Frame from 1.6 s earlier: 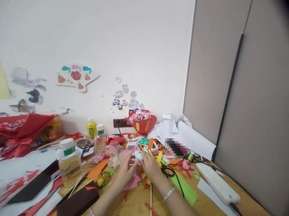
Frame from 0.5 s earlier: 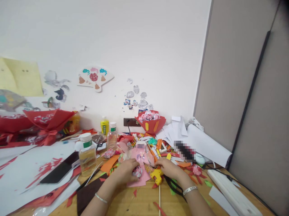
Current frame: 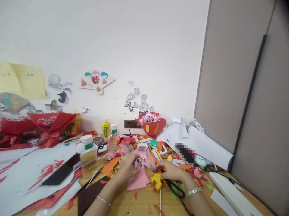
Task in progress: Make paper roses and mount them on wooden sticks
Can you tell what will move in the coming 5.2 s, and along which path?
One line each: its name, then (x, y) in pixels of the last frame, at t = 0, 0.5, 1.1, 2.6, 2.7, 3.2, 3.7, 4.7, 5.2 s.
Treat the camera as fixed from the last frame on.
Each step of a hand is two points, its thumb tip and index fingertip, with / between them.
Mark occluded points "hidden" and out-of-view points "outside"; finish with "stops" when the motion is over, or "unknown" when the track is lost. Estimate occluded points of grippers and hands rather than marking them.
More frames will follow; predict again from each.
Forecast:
pink and white patterned paper rose: (138, 163) (143, 160) (142, 163) (143, 166) (143, 165) (142, 164) (143, 167) (145, 167) (145, 167)
left hand: (137, 167)/(141, 159) (144, 165)/(144, 151) (146, 166)/(144, 155) (149, 170)/(147, 160) (149, 171)/(147, 160) (148, 171)/(146, 157) (149, 174)/(148, 160) (149, 171)/(150, 159) (147, 171)/(151, 160)
right hand: (162, 172)/(155, 169) (148, 164)/(147, 163) (149, 160)/(146, 161) (148, 161)/(148, 164) (149, 160)/(148, 165) (150, 160)/(149, 165) (148, 165)/(150, 167) (148, 159)/(150, 164) (148, 160)/(151, 166)

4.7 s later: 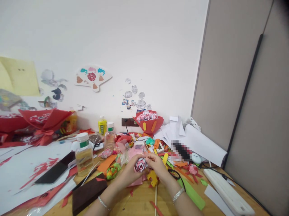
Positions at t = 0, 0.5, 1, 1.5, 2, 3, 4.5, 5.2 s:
pink and white patterned paper rose: (140, 165) (141, 165) (140, 165) (141, 164) (141, 163) (135, 158) (142, 164) (142, 164)
thin wooden stick: (156, 200) (156, 200) (156, 200) (156, 200) (156, 200) hidden (147, 158) (147, 158)
left hand: (144, 169)/(146, 158) (143, 169)/(147, 159) (141, 169)/(146, 157) (141, 169)/(146, 156) (143, 168)/(146, 156) (137, 161)/(137, 151) (145, 168)/(143, 152) (146, 168)/(144, 152)
right hand: (144, 157)/(146, 162) (144, 159)/(147, 164) (144, 159)/(147, 163) (144, 159)/(146, 161) (147, 154)/(148, 159) (154, 208)/(156, 215) (148, 158)/(144, 157) (149, 159)/(145, 157)

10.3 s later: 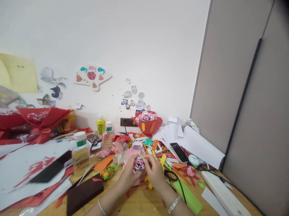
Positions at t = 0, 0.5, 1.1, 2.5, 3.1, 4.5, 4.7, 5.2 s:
left hand: (142, 167)/(143, 156) (142, 169)/(143, 158) (142, 168)/(142, 157) (143, 169)/(143, 158) (143, 167)/(140, 156) (139, 164)/(138, 153) (139, 164)/(137, 153) (142, 168)/(140, 152)
right hand: (146, 160)/(143, 158) (146, 160)/(143, 157) (146, 160)/(144, 159) (146, 160)/(144, 162) (145, 161)/(142, 163) (144, 161)/(139, 163) (147, 158)/(142, 153) (146, 160)/(141, 154)

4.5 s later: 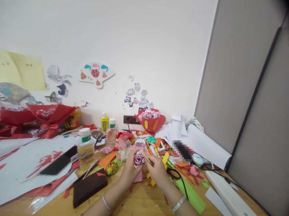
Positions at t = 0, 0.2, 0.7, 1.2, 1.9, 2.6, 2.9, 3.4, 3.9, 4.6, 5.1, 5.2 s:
pink and white patterned paper rose: (139, 158) (139, 158) (141, 161) (142, 162) stops
thin wooden stick: (149, 161) (150, 157) (147, 156) (168, 173) (147, 156) stops
left hand: (141, 161)/(141, 151) (142, 162)/(139, 150) (144, 166)/(142, 150) (144, 166)/(144, 155) (145, 166)/(145, 155) (144, 168)/(139, 147) stops
right hand: (146, 159)/(141, 160) (149, 156)/(144, 151) (148, 158)/(143, 152) (148, 159)/(144, 152) (149, 159)/(145, 155) (148, 158)/(146, 158) (148, 157)/(146, 158) (148, 157)/(147, 159) (149, 158)/(147, 157) (149, 159)/(146, 159) stops

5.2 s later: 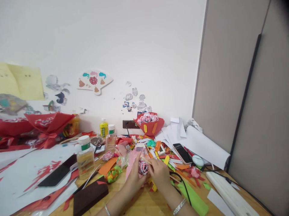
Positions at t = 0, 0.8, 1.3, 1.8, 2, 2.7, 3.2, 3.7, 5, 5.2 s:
thin wooden stick: (148, 162) (152, 159) (170, 172) (170, 173) (171, 171) (150, 160) (151, 160) (150, 160) (155, 159) (153, 162)
left hand: (146, 172)/(141, 152) (147, 172)/(146, 156) (147, 169)/(145, 157) (146, 169)/(142, 152) (147, 170)/(141, 151) (148, 171)/(141, 151) (148, 170)/(142, 151) (148, 170)/(142, 151) (147, 169)/(145, 156) (147, 168)/(145, 154)
right hand: (150, 162)/(148, 164) (153, 157)/(152, 158) (151, 159)/(149, 161) (149, 161)/(149, 162) (150, 161)/(149, 162) (152, 161)/(149, 159) (151, 159)/(150, 156) (151, 160)/(148, 159) (153, 160)/(150, 154) (152, 163)/(148, 159)

